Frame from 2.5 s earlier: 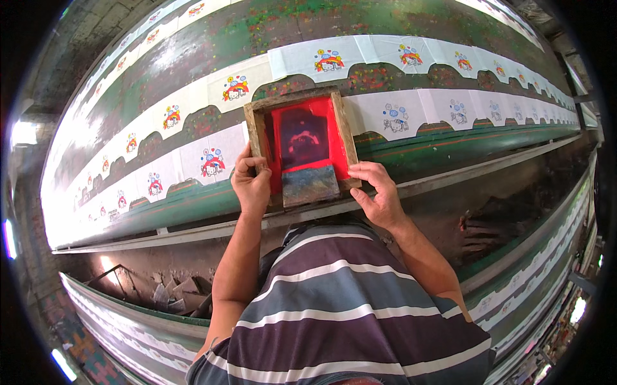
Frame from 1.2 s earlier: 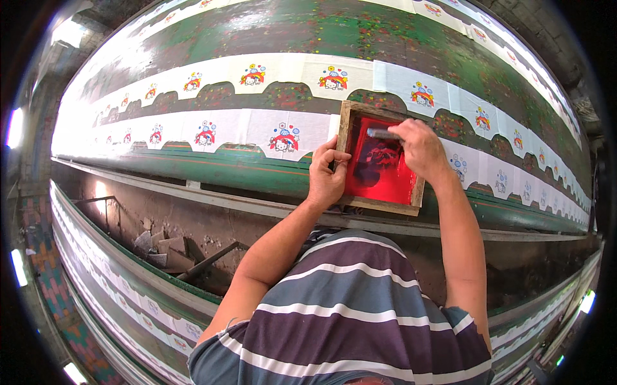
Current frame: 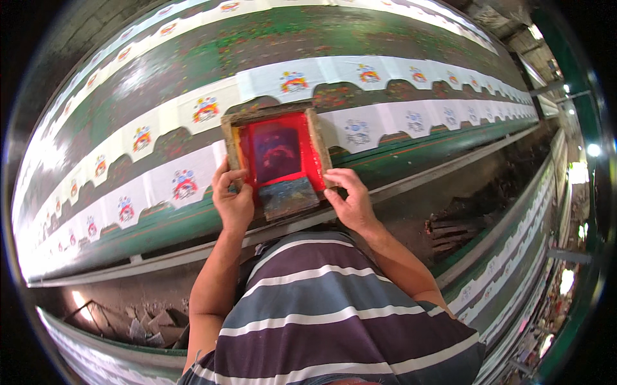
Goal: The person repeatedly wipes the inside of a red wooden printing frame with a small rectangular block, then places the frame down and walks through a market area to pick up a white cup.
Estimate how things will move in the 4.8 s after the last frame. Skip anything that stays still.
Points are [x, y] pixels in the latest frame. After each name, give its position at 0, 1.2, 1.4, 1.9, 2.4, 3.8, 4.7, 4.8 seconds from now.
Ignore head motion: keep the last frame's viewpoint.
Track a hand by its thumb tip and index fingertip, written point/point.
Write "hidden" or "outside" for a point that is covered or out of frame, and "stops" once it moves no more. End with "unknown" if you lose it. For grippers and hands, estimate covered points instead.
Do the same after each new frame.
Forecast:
wooden screen printing frame with red ink: [278, 157] [356, 141] [349, 142] [351, 142] [355, 145] [400, 129] stops
small gray rectangular squeegee block: [289, 198] [372, 172] [372, 172] [371, 170] [355, 110] [414, 158] [427, 154] [427, 155]
left hand: [244, 185]/[244, 173] [317, 166]/[318, 156] [318, 165]/[320, 158] [317, 159]/[320, 154] [320, 158]/[317, 146] [371, 150]/[377, 141] [381, 151]/[385, 143] [382, 151]/[386, 143]
right hand: [326, 192]/[327, 177] [400, 174]/[400, 162] [395, 178]/[395, 164] [381, 175]/[373, 169] [369, 110]/[356, 107] [431, 163]/[432, 151] [442, 167]/[443, 156] [436, 171]/[436, 160]

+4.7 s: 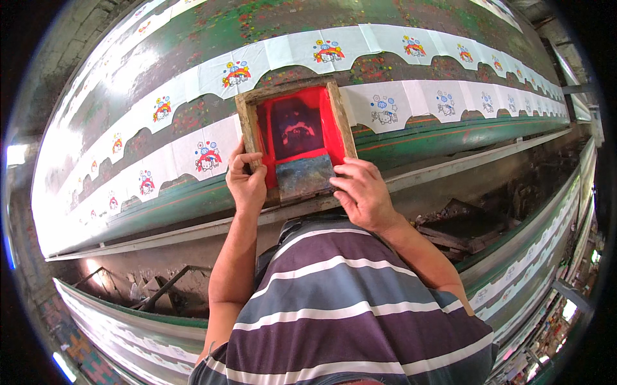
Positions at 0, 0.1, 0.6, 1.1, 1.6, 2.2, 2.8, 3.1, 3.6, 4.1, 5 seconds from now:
wooden screen printing frame with red ink: [297, 137] [297, 136] [301, 133] [304, 136] [300, 138] [298, 135] [381, 116] [383, 116] [377, 118] [380, 121] [383, 122]
small gray rectangular squeegee block: [306, 177] [305, 177] [306, 172] [297, 102] [300, 146] [308, 175] [394, 154] [395, 152] [395, 153] [396, 136] [397, 93]
left hand: [260, 166]/[261, 157] [261, 166]/[261, 158] [264, 164]/[266, 155] [262, 154]/[266, 151] [262, 156]/[265, 153] [261, 162]/[263, 152] [341, 141]/[346, 133] [340, 141]/[345, 134] [341, 142]/[345, 135] [349, 140]/[346, 125] [354, 142]/[355, 126]
right hand: [337, 194]/[334, 181] [328, 199]/[320, 185] [321, 178]/[310, 170] [320, 96]/[302, 93] [319, 151]/[307, 144] [333, 183]/[331, 165] [423, 163]/[425, 147] [426, 165]/[428, 150] [412, 171]/[413, 155] [411, 146]/[404, 132] [400, 105]/[404, 94]

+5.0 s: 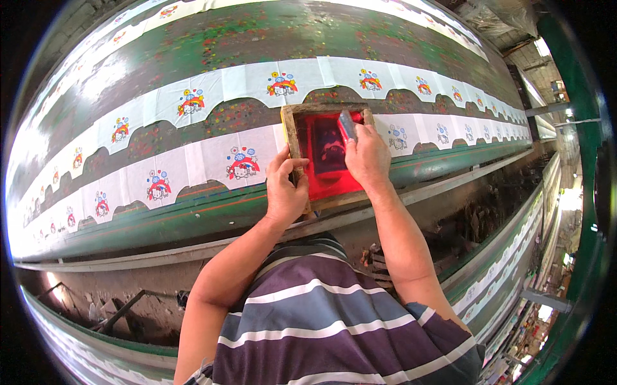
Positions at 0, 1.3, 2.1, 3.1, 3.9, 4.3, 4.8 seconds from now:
wooden screen printing frame with red ink: [332, 157] [329, 155] [366, 144] [380, 146] [386, 148] stops
small gray rectangular squeegee block: [348, 128] [341, 192] [379, 181] [406, 175] [410, 169] [399, 116] [408, 163]
left hand: [301, 177]/[303, 162] [291, 178]/[287, 153] [331, 166]/[337, 155] [353, 164]/[356, 155] [358, 166]/[362, 160] [359, 161]/[363, 156] [360, 163]/[366, 156]
right hand: [350, 140]/[355, 129] [347, 208]/[337, 195] [403, 187]/[406, 173] [434, 182]/[436, 172] [418, 169]/[409, 165] [409, 117]/[398, 111] [414, 169]/[405, 162]

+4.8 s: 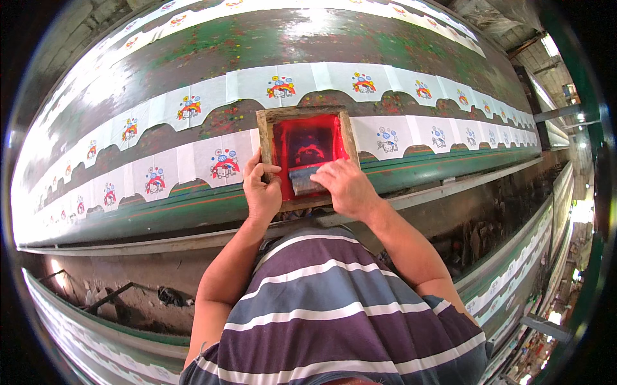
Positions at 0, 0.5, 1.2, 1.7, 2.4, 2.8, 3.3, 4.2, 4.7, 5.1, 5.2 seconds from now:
wooden screen printing frame with red ink: [308, 158] [310, 154] [381, 146] [369, 147] [375, 146] [382, 147] [382, 146] [401, 142] [433, 143] [422, 146] [422, 145]
small gray rectangular squeegee block: [314, 179] [322, 193] [396, 178] [397, 178] [395, 173] [387, 123] [393, 169] [402, 179] [432, 173] stops
left hand: [274, 178]/[277, 171] [271, 176]/[275, 169] [342, 165]/[346, 159] [338, 165]/[341, 158] [344, 164]/[347, 156] [350, 164]/[356, 158] [354, 167]/[360, 159] [368, 164]/[375, 154] [403, 159]/[408, 151] stops
right hand: [329, 185]/[316, 178] [349, 195]/[352, 180] [421, 187]/[422, 175] [429, 188]/[431, 178] [405, 176]/[397, 171] [402, 124]/[390, 119] [404, 177]/[393, 168] [431, 184]/[433, 172] [461, 181]/[461, 170] [468, 177]/[468, 168] [470, 177]/[471, 168]

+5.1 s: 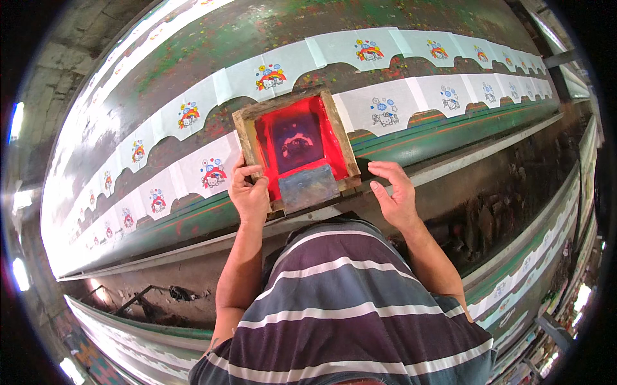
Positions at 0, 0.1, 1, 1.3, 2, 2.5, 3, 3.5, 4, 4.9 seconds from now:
wooden screen printing frame with red ink: [296, 149] [297, 148] [301, 148] [305, 148] [302, 147] [302, 143] [377, 120] [372, 120] [373, 118] [381, 122]
small gray rectangular squeegee block: [308, 188] [308, 188] [312, 177] [301, 129] [310, 181] [317, 183] [393, 157] [400, 155] [400, 155] [380, 100]
left hand: [263, 177]/[260, 169] [264, 177]/[260, 169] [266, 168]/[266, 163] [265, 165]/[263, 156] [263, 167]/[264, 158] [267, 171]/[265, 158] [338, 145]/[340, 133] [337, 145]/[338, 133] [339, 145]/[342, 136] [347, 147]/[352, 138]
right hand: [372, 184]/[370, 170] [376, 183]/[373, 171] [326, 181]/[312, 173] [320, 124]/[302, 123] [321, 187]/[308, 179] [352, 186]/[353, 167] [424, 163]/[426, 147] [442, 156]/[441, 143] [413, 175]/[411, 158] [398, 104]/[381, 96]

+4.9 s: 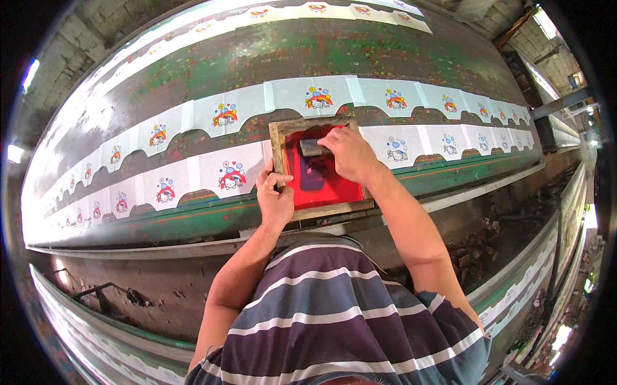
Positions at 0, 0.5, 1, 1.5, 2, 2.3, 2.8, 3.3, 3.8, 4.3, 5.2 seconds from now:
wooden screen printing frame with red ink: [321, 168] [320, 167] [341, 163] [393, 155] [385, 158] [385, 157] [386, 158] [390, 159] [389, 160] [389, 158] [444, 150]
small gray rectangular squeegee block: [322, 147] [327, 199] [350, 199] [399, 190] [396, 189] [396, 189] [397, 189] [393, 136] [398, 169] [403, 188] [454, 176]
left hand: [286, 189]/[289, 180] [285, 189]/[288, 181] [305, 184]/[308, 176] [357, 176]/[363, 169] [354, 177]/[359, 169] [355, 177]/[359, 169] [355, 176]/[360, 168] [356, 167]/[355, 155] [357, 169]/[357, 156] [360, 174]/[364, 163] [413, 163]/[414, 152]
right hand: [339, 153]/[323, 143] [334, 213]/[324, 199] [384, 202]/[387, 187] [429, 196]/[431, 181] [439, 194]/[440, 181] [444, 185]/[445, 174] [408, 202]/[404, 186] [411, 137]/[400, 133] [413, 177]/[402, 166] [419, 195]/[419, 180] [471, 185]/[471, 173]

